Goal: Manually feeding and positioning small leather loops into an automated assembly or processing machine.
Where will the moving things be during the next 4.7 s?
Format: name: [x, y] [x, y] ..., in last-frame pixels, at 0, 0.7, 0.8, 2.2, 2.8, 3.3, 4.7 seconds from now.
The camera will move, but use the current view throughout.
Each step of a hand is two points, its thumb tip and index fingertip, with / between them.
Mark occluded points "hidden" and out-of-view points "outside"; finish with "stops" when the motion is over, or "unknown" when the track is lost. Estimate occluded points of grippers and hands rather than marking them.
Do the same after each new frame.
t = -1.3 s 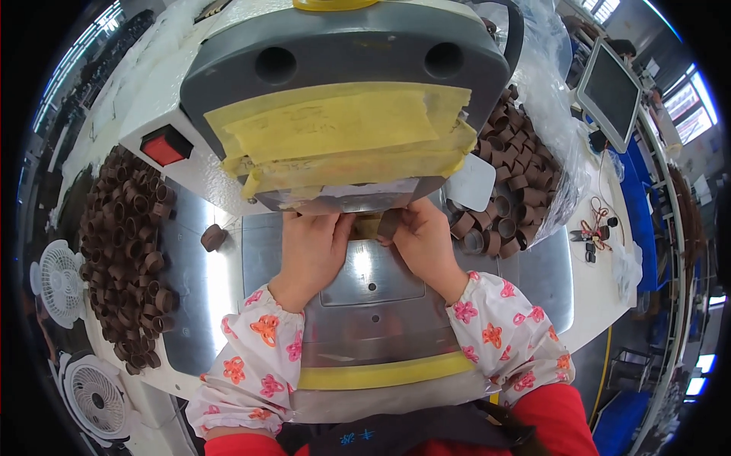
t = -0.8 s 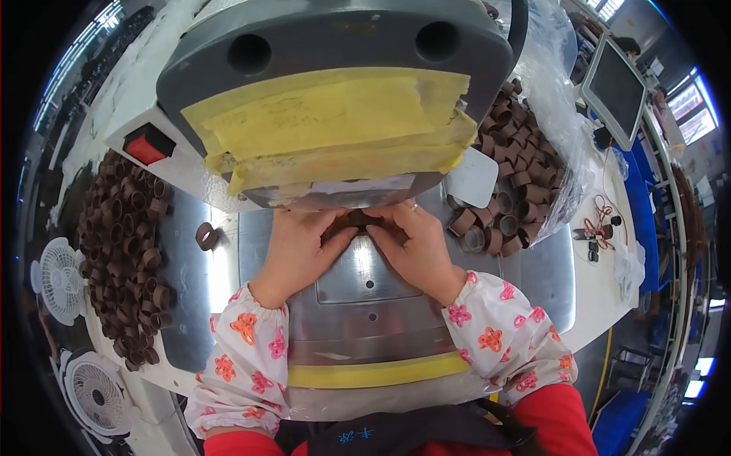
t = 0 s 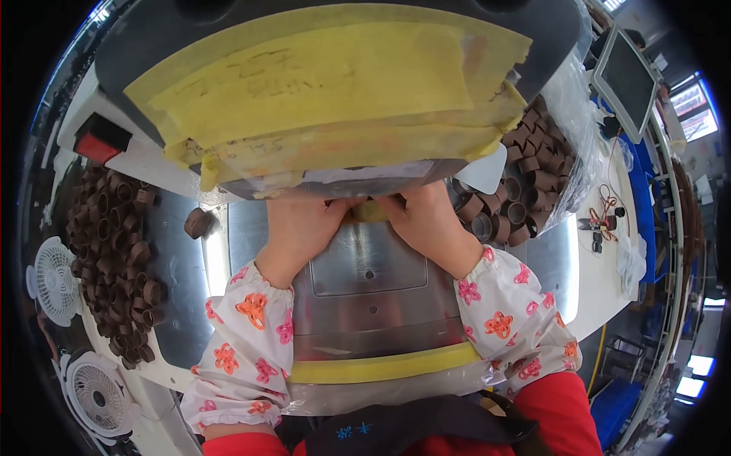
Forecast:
left hand: [356, 199]/[346, 190] [352, 197]/[344, 179] [351, 198]/[343, 181] [364, 202]/[358, 193] [313, 189]/[308, 183] [305, 197]/[303, 174] [338, 200]/[343, 191]
right hand: [384, 189]/[385, 188] [380, 191]/[382, 190] [378, 190]/[381, 190] [376, 205]/[375, 193] [330, 216]/[323, 204] [322, 212]/[321, 204] [389, 196]/[381, 179]

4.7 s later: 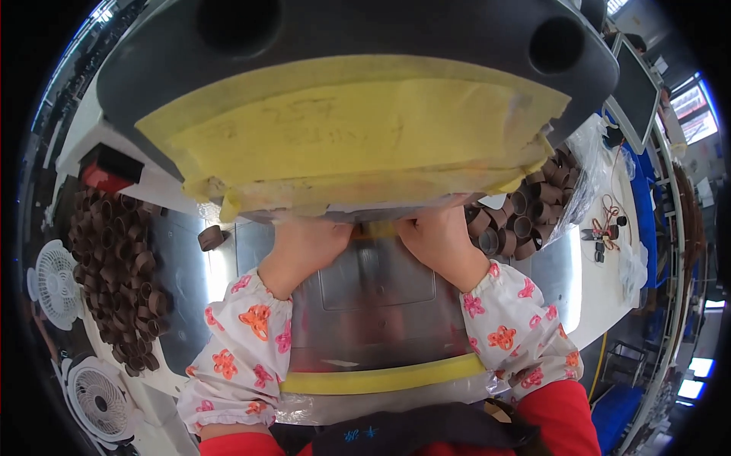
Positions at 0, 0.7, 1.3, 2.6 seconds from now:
left hand: [346, 213]/[351, 204] [346, 214]/[345, 202] [350, 211]/[335, 205] [351, 209]/[345, 194]
right hand: [398, 210]/[391, 194] [391, 208]/[394, 209] [376, 211]/[383, 209] [515, 107]/[516, 103]

